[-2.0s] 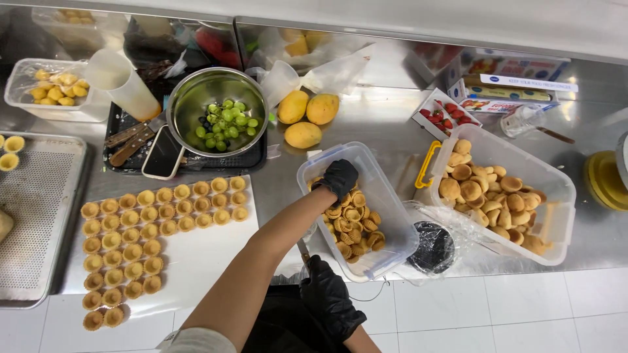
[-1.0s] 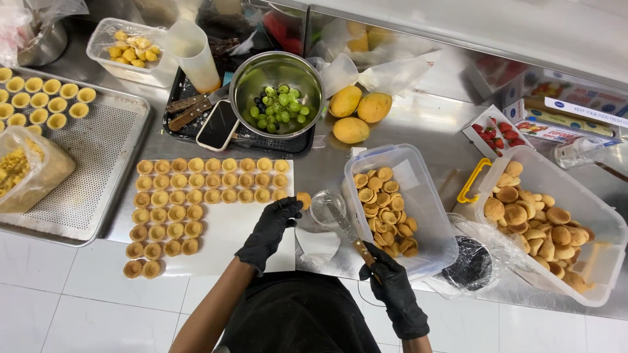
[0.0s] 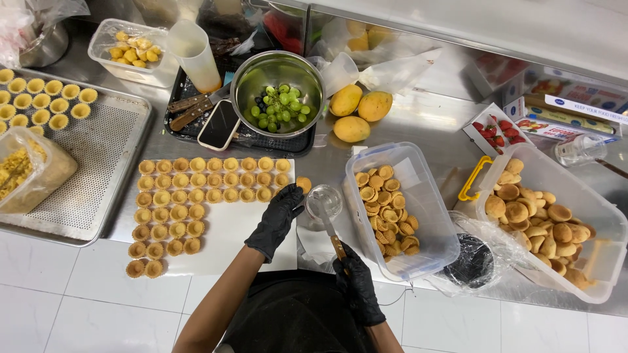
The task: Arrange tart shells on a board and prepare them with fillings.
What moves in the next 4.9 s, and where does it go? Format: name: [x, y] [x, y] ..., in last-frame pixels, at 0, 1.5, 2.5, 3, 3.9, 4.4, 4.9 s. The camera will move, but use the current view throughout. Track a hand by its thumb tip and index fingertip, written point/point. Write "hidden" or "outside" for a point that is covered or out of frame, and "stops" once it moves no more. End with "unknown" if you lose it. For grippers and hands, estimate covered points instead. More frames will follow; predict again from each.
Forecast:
metal spatula with wooden handle: [333, 235] [349, 233] [343, 249] [347, 250] [344, 230] [328, 214] [353, 238]
golden tart shell: [303, 184] [221, 216] [214, 213] stops
golden tart shell: hidden hidden hidden hidden [408, 182] [294, 185] [307, 204]
small clear jar: [324, 203] [324, 203] [324, 203] [324, 203] [324, 203] [322, 202] [336, 223]
left hand: [296, 192]/[299, 187] [229, 226]/[225, 220] [393, 198]/[389, 195] [407, 200]/[407, 188] [397, 190]/[401, 184] [286, 193]/[290, 188] [295, 211]/[302, 207]
right hand: [338, 263]/[340, 246] [356, 270]/[360, 246] [355, 278]/[356, 255] [355, 276]/[356, 253] [350, 245]/[351, 231] [337, 223]/[334, 223] [369, 252]/[365, 243]

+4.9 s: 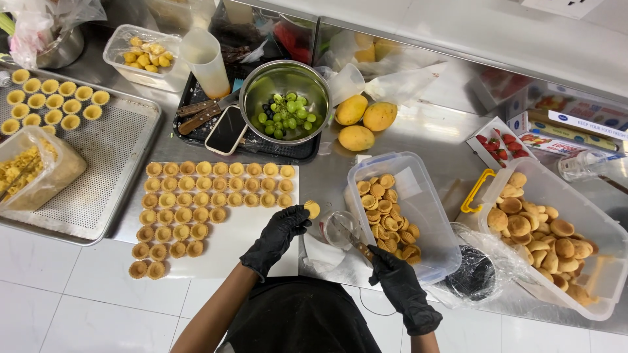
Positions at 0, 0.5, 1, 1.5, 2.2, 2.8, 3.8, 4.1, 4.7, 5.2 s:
metal spatula with wooden handle: [357, 243] [371, 260] [358, 269] [359, 268] [357, 258] [356, 265] [353, 268] [352, 268] [356, 267] [381, 261]
golden tart shell: [311, 209] [318, 219] [335, 231] [349, 235] [217, 233] stops
left hand: [301, 215]/[307, 211] [310, 223]/[316, 219] [331, 232]/[334, 233] [340, 246]/[342, 240] [218, 244]/[214, 245] [268, 222]/[259, 206] [377, 206]/[375, 205] [368, 198]/[365, 195] [387, 195]/[390, 193] [335, 196]/[348, 198]
right hand: [373, 258]/[368, 249] [394, 289]/[389, 276] [379, 300]/[373, 291] [374, 296]/[372, 286] [376, 292]/[374, 280] [371, 297]/[370, 288] [369, 305]/[370, 292] [368, 306]/[369, 294] [376, 308]/[375, 296] [382, 301]/[396, 280]

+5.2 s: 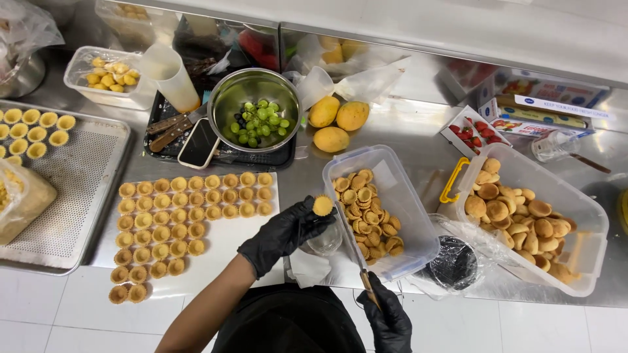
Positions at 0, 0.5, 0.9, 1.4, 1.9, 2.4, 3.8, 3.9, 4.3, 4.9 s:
metal spatula with wooden handle: [359, 262] [334, 253] [348, 256] [329, 257] [322, 263] [430, 273] [410, 265] [402, 261] [368, 257] [343, 264]
golden tart shell: [322, 206] [307, 217] [303, 219] [196, 264] stops
golden tart shell: hidden hidden hidden hidden hidden hidden [397, 189] [389, 185] [343, 203] [280, 221]
left hand: [307, 201]/[322, 202] [294, 217]/[303, 218] [289, 230]/[297, 226] [200, 279]/[197, 265] [205, 266]/[197, 257] [372, 240]/[373, 236] [385, 193]/[397, 188] [374, 186]/[385, 184] [335, 212]/[342, 201] [277, 230]/[285, 217]
right hand: [364, 302]/[375, 280] [348, 305]/[347, 278] [355, 297]/[360, 275] [355, 288]/[348, 278] [353, 291]/[342, 283] [437, 316]/[412, 299] [424, 305]/[410, 292] [417, 305]/[410, 291] [390, 295]/[383, 283] [374, 299]/[371, 290]

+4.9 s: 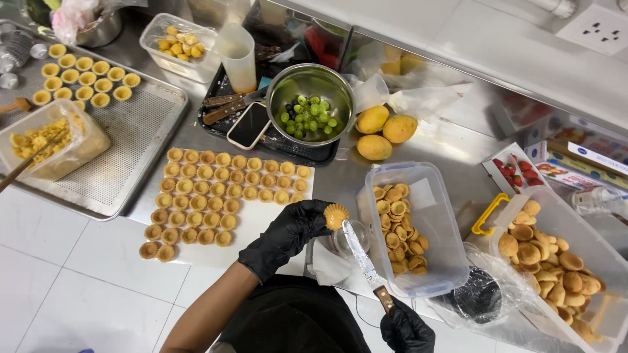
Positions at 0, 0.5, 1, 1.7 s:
metal spatula with wooden handle: [368, 270] [317, 255] [313, 248] [489, 298]
golden tart shell: [336, 216] [244, 237] [182, 251] [192, 249]
left hand: [325, 223]/[334, 212] [226, 261]/[224, 251] [191, 262]/[192, 253] [401, 267]/[404, 264]
right hand: [396, 312]/[392, 302] [346, 284]/[338, 276] [344, 274]/[331, 270] [483, 343]/[462, 321]

